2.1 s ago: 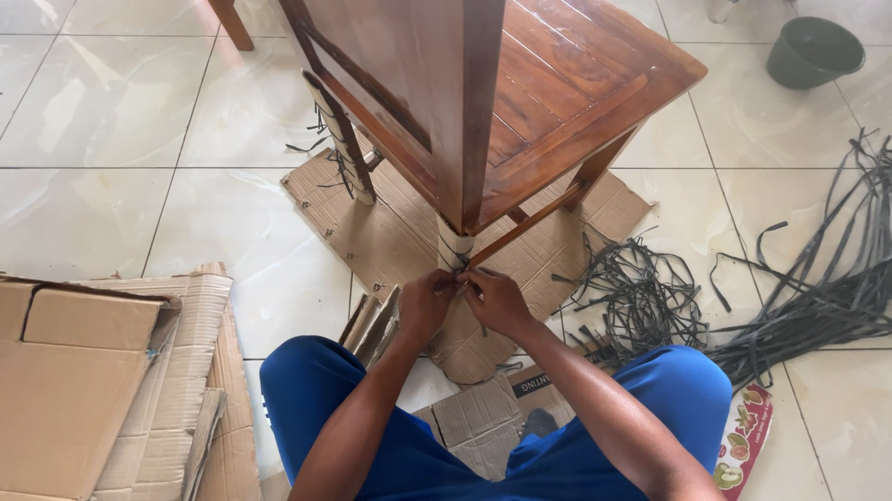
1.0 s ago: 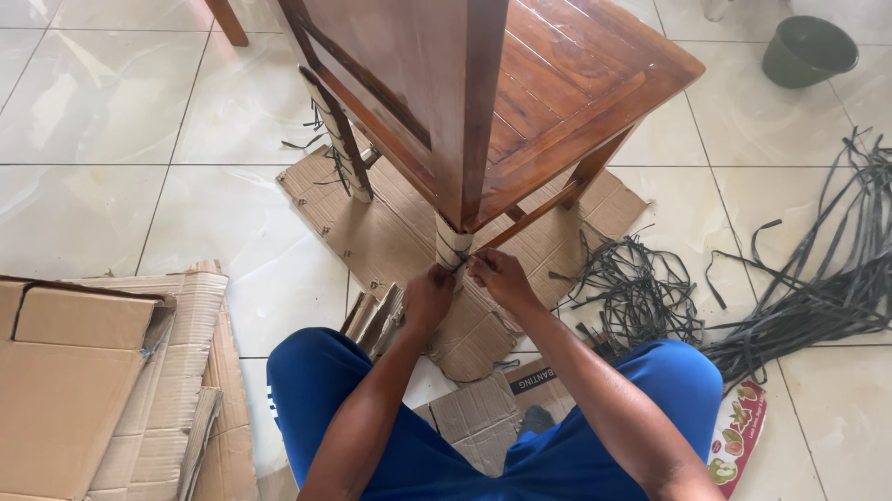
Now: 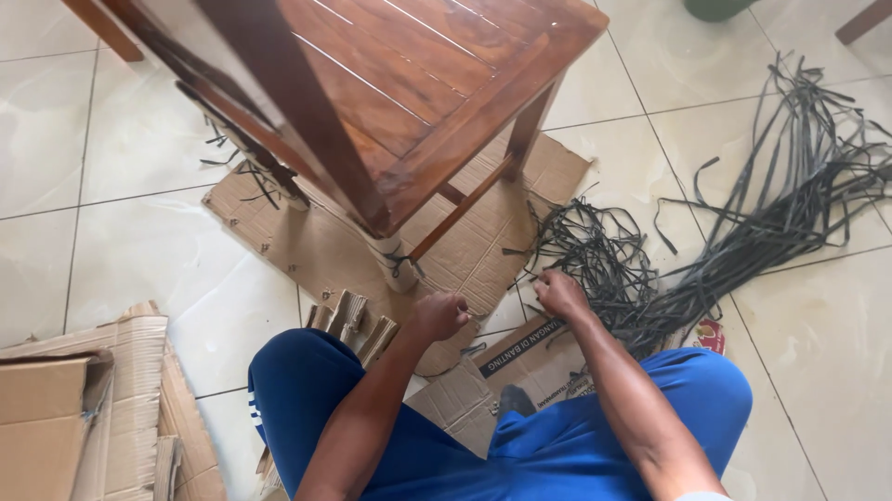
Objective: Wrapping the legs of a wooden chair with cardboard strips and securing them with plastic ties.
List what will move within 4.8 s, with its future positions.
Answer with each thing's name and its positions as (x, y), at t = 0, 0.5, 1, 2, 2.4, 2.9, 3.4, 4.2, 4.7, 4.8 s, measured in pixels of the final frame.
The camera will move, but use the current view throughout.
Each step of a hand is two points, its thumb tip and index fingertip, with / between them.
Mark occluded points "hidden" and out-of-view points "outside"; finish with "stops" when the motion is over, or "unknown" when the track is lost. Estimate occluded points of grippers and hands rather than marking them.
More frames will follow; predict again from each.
black plastic tie: hidden (530, 269) (513, 279) (466, 250) (432, 266) (419, 260) (402, 267) (411, 266) stops
left hand: (469, 316)/(462, 311) (470, 316)/(466, 308) (470, 310)/(466, 301) (411, 299)/(407, 295) (417, 293)/(366, 240) (412, 263)/(380, 242) stops
right hand: (534, 284)/(541, 276) (527, 290)/(526, 273) (516, 282)/(511, 277) (469, 252)/(476, 257) (436, 255)/(431, 246) (427, 262)/(422, 253) (407, 260)/(407, 251) (412, 244)/(409, 242) (408, 245)/(404, 238) (408, 246)/(403, 237)

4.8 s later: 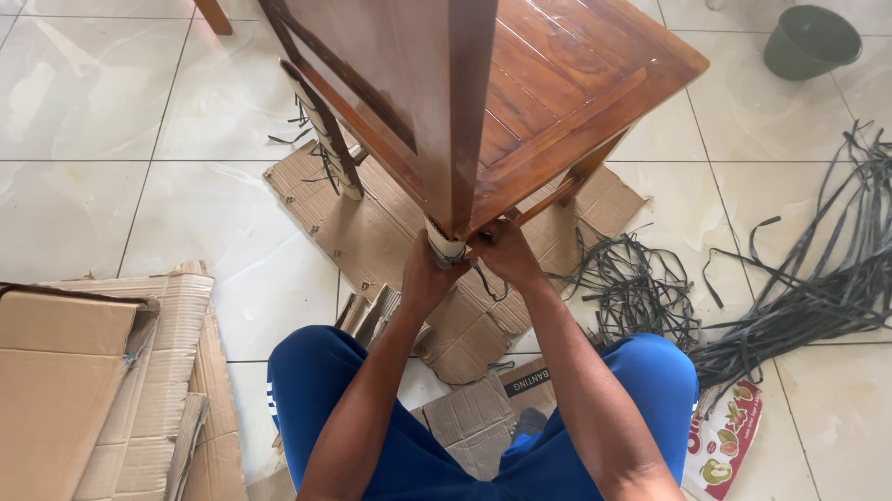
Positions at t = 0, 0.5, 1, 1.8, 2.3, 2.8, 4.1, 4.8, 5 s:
black plastic tie: (470, 259) (469, 259) (469, 258) (464, 259) (453, 258) (452, 261) (454, 299) stops
left hand: (474, 261)/(444, 232) (471, 257)/(439, 230) (471, 256)/(439, 235) (455, 277)/(431, 222) (426, 258)/(439, 227) (408, 268)/(409, 265) (454, 302)/(449, 303) stops
right hand: (469, 241)/(464, 232) (467, 238)/(464, 230) (467, 242)/(462, 234) (470, 229)/(463, 236) (467, 256)/(463, 247) (473, 266)/(471, 260) (459, 301)/(464, 304) (463, 306)/(466, 303) (454, 289)/(459, 289)

